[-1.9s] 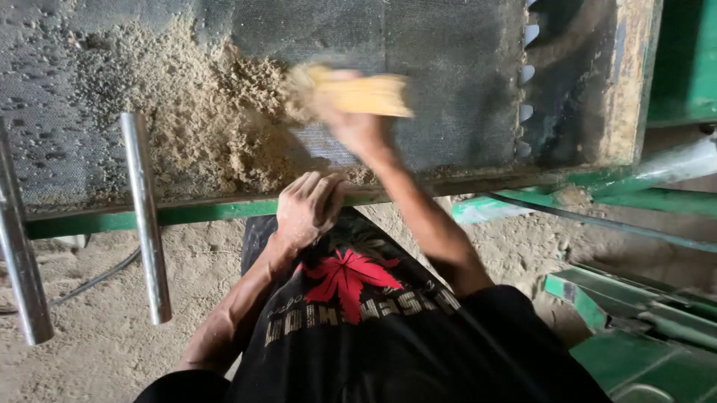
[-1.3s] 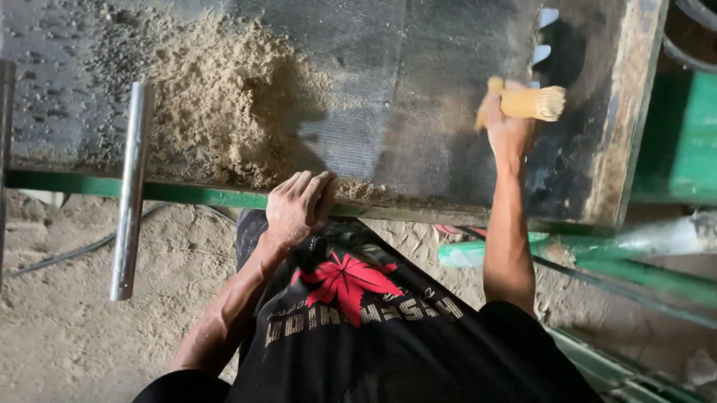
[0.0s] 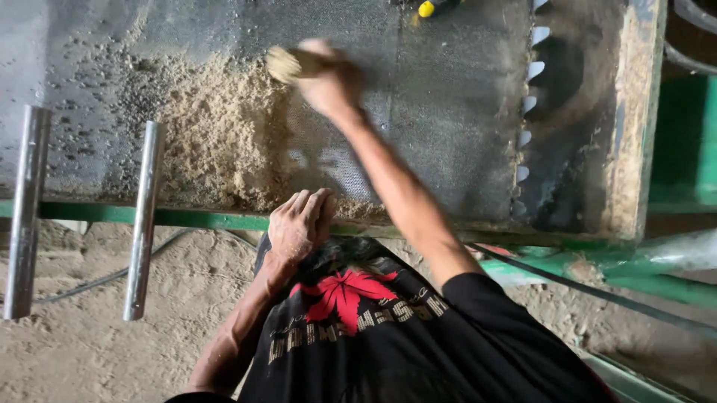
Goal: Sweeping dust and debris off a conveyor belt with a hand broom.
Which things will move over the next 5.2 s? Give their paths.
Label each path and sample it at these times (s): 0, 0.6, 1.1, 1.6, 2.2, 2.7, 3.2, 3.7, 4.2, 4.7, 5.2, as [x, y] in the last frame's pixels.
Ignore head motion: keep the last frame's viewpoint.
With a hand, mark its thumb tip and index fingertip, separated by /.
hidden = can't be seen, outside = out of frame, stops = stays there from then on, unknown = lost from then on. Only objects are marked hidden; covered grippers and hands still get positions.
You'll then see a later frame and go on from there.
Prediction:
straw hand broom: [300, 65] [482, 28] [442, 98] [369, 172] [238, 117] [325, 103] [223, 125] [199, 61] [273, 110] [224, 95] [352, 155]
left hand: [330, 201]/[327, 192] [327, 206]/[321, 198] [324, 205]/[316, 190] [298, 188]/[296, 181] [289, 194]/[286, 189] [259, 208]/[262, 193] [217, 251]/[222, 232] [275, 199]/[268, 194] [154, 225]/[129, 225] [218, 235]/[211, 222] [238, 185]/[234, 169]
right hand: [299, 64]/[305, 46] [460, 34]/[467, 15] [417, 133]/[412, 114] [398, 206]/[386, 201] [239, 143]/[236, 135] [333, 150]/[327, 143] [229, 163]/[227, 155] [172, 84]/[190, 87] [273, 149]/[271, 145] [236, 74]/[222, 88] [374, 191]/[364, 179]

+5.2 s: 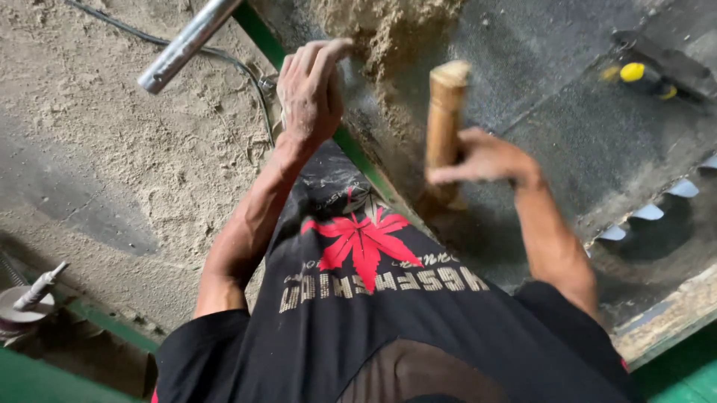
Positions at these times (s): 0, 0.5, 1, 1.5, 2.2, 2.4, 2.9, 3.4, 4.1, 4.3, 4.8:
straw hand broom: [445, 134] [453, 89] [442, 71] outside [403, 34] outside outside [454, 23] outside outside outside
left hand: [333, 59]/[344, 41] [330, 62]/[343, 50] [335, 68]/[350, 56] [321, 67]/[332, 51] [295, 62]/[295, 35] [299, 63]/[296, 33] [306, 71]/[316, 42] [312, 65]/[326, 47] [316, 75]/[325, 56] stops
right hand: [432, 183]/[430, 164] [430, 107]/[433, 88] [408, 115]/[404, 91] outside [373, 86]/[364, 71] outside outside [429, 77]/[414, 63] outside [531, 41]/[518, 44] outside

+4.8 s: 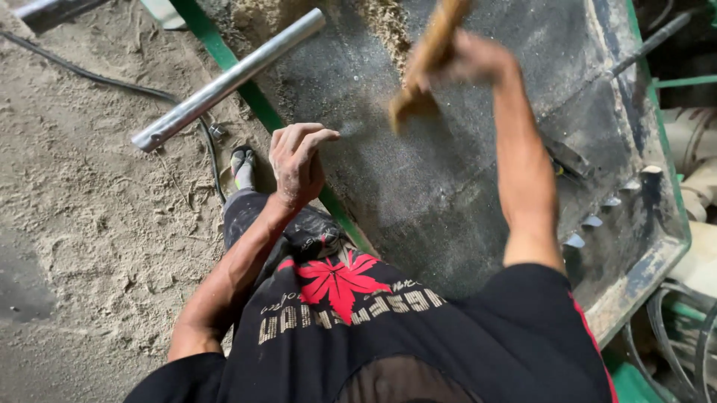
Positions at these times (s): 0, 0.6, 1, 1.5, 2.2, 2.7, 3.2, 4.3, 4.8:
straw hand broom: [431, 54] [600, 145] [514, 224] outside [535, 194] outside [573, 84] outside outside
left hand: [316, 144]/[333, 134] [330, 146]/[345, 139] [348, 163]/[363, 151] [343, 158]/[358, 149] [350, 148]/[361, 151] [347, 146]/[360, 137] [340, 160]/[354, 145] [339, 160]/[347, 141] [337, 133]/[342, 117]
right hand: [419, 86]/[411, 75] [543, 143]/[555, 136] [497, 226]/[502, 227] outside/[418, 6] [517, 205]/[528, 207] outside [541, 72]/[549, 67] outside outside

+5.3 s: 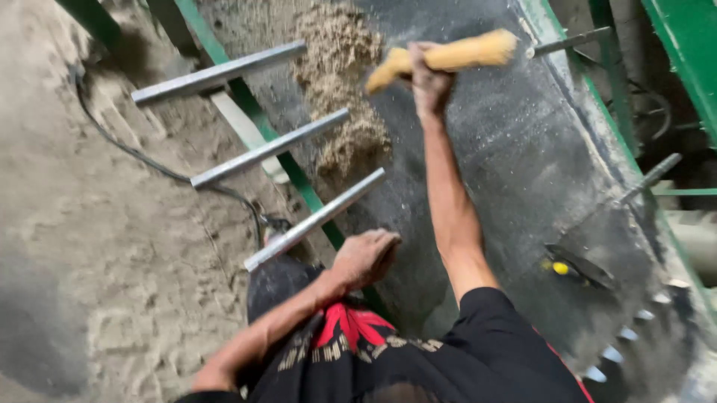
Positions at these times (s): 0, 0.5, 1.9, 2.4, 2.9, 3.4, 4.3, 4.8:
straw hand broom: [443, 58] [476, 193] [385, 134] [386, 48] [441, 183] [382, 143] [454, 108] [359, 59]
left hand: [393, 251]/[397, 239] [395, 255]/[400, 240] [304, 165]/[317, 147] [312, 167]/[325, 154] [306, 168]/[319, 154] [306, 174]/[317, 159] stops
right hand: [417, 47]/[418, 43] [449, 185]/[451, 188] [379, 154]/[371, 150] [390, 51]/[384, 51] [436, 187]/[427, 188] [370, 154]/[363, 153] [439, 120]/[431, 117] [362, 63]/[356, 55]

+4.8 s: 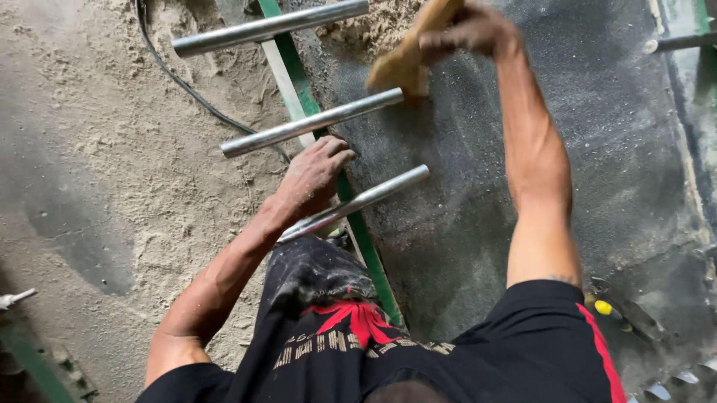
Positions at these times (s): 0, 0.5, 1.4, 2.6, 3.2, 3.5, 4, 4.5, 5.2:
straw hand broom: [423, 39] hidden hidden [587, 177] [528, 145] [548, 208] [545, 245] [517, 295] outside
left hand: [335, 166]/[352, 152] [338, 164]/[352, 152] [328, 158]/[353, 144] [341, 163]/[343, 155] [340, 164]/[340, 153] [345, 169]/[345, 160] [341, 163]/[340, 158] [344, 179]/[343, 175] [356, 176]/[361, 161]

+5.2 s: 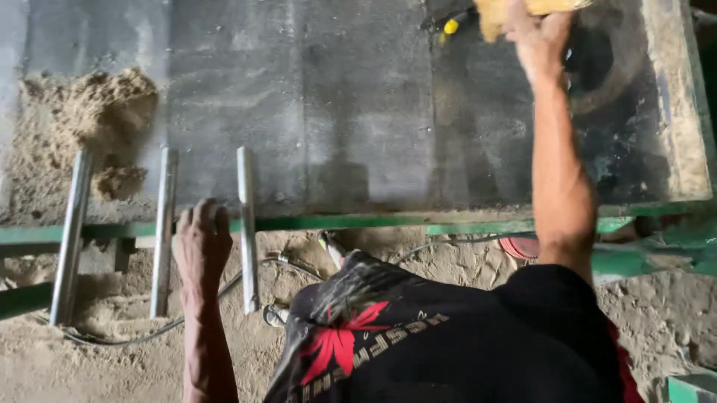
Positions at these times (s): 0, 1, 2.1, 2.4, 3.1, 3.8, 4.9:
straw hand broom: [527, 8] [353, 26] [236, 78] [220, 92] [208, 93] [196, 47] [198, 42]
left hand: [222, 210]/[217, 201] [343, 121]/[327, 98] [250, 254]/[228, 239] [151, 353]/[131, 334] [87, 296]/[72, 269] [48, 237]/[38, 220] outside
right hand: [512, 3]/[516, 5] [360, 20]/[357, 8] [225, 84]/[223, 72] [199, 93]/[205, 76] [196, 109]/[210, 100] [178, 57]/[185, 48] [181, 49]/[202, 51]

